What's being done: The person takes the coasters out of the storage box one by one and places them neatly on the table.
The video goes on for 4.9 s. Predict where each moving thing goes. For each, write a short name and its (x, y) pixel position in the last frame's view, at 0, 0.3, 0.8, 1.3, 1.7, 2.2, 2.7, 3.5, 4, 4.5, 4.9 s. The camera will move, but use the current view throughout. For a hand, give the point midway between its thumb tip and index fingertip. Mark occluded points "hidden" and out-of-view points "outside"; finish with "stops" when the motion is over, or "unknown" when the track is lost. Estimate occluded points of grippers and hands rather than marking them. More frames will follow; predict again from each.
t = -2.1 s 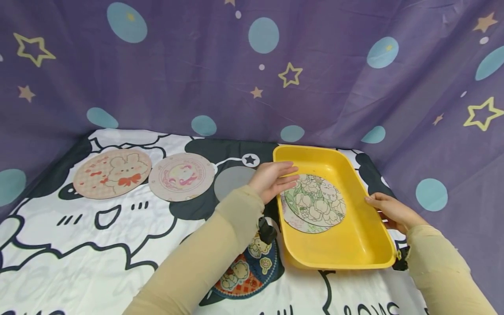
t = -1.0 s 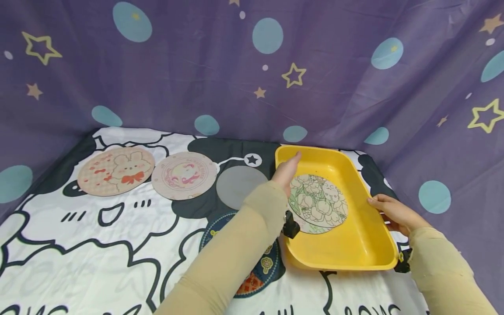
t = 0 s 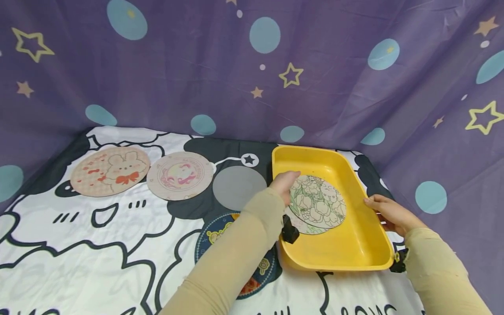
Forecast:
green tulip-pattern round coaster: (317, 201) (317, 202) (320, 202) (315, 201) (313, 198) (314, 198) (316, 190) (310, 183) (294, 180) (274, 181) (257, 181)
left hand: (293, 172) (291, 177) (295, 181) (302, 186) (302, 187) (297, 183) (297, 180) (288, 176) (269, 172) (251, 174) (234, 176)

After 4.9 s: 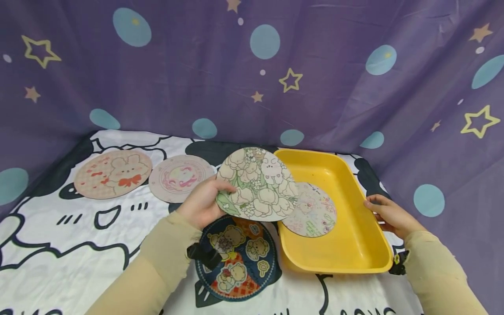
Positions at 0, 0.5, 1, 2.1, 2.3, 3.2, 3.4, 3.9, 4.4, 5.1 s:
green tulip-pattern round coaster: (257, 184) (244, 188) (230, 194) (200, 211) (194, 216) (166, 224) (162, 225) (156, 228) (153, 234) (153, 242)
left hand: (234, 178) (221, 183) (203, 186) (173, 203) (168, 208) (145, 218) (140, 220) (133, 220) (130, 228) (127, 234)

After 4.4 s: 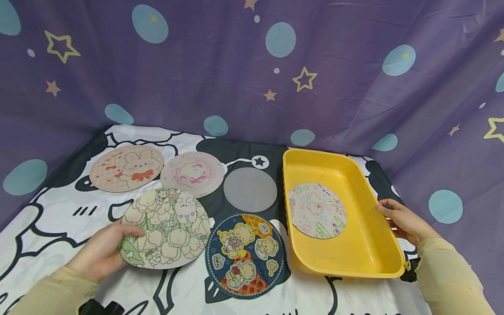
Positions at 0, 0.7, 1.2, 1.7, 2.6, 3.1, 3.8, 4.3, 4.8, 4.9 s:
green tulip-pattern round coaster: (165, 228) (167, 236) (168, 238) (169, 237) (178, 238) stops
left hand: (142, 222) (139, 227) (139, 225) (137, 216) (131, 200) (147, 196) (169, 189) (187, 180) (196, 176) (198, 175)

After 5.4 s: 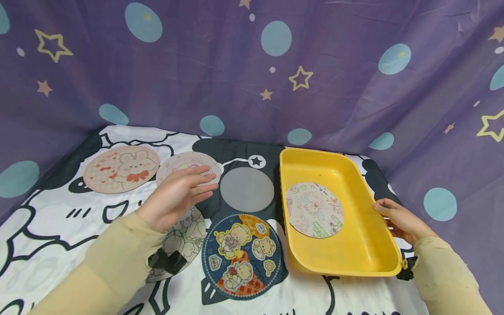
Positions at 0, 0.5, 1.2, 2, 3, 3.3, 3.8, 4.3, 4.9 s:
left hand: (203, 171) (215, 167) (232, 161) (251, 157) (272, 159) (277, 161) (288, 164) (288, 164) (292, 162)

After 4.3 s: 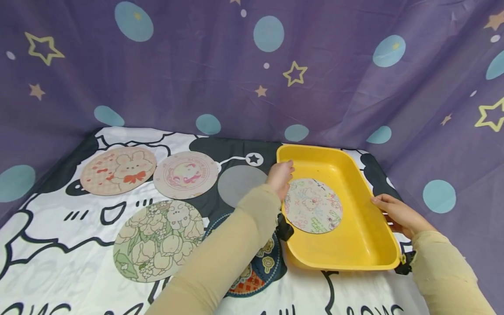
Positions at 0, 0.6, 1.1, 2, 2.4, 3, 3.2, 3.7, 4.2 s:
white round coaster with colorful doodles: (313, 206) (313, 206) (313, 206) (316, 205) (320, 208) (324, 212) (325, 212) (329, 216) (334, 213)
left hand: (285, 161) (289, 159) (292, 165) (299, 185) (299, 190) (299, 192) (302, 193) (314, 203) (319, 202)

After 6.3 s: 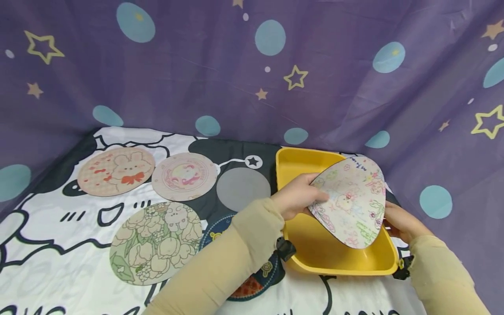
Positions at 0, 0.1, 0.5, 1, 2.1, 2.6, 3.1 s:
white round coaster with colorful doodles: (349, 200) (347, 199) (330, 196) (310, 191) (262, 182) (241, 181) (220, 183)
left hand: (327, 188) (323, 186) (307, 185) (286, 183) (239, 182) (219, 182) (200, 185)

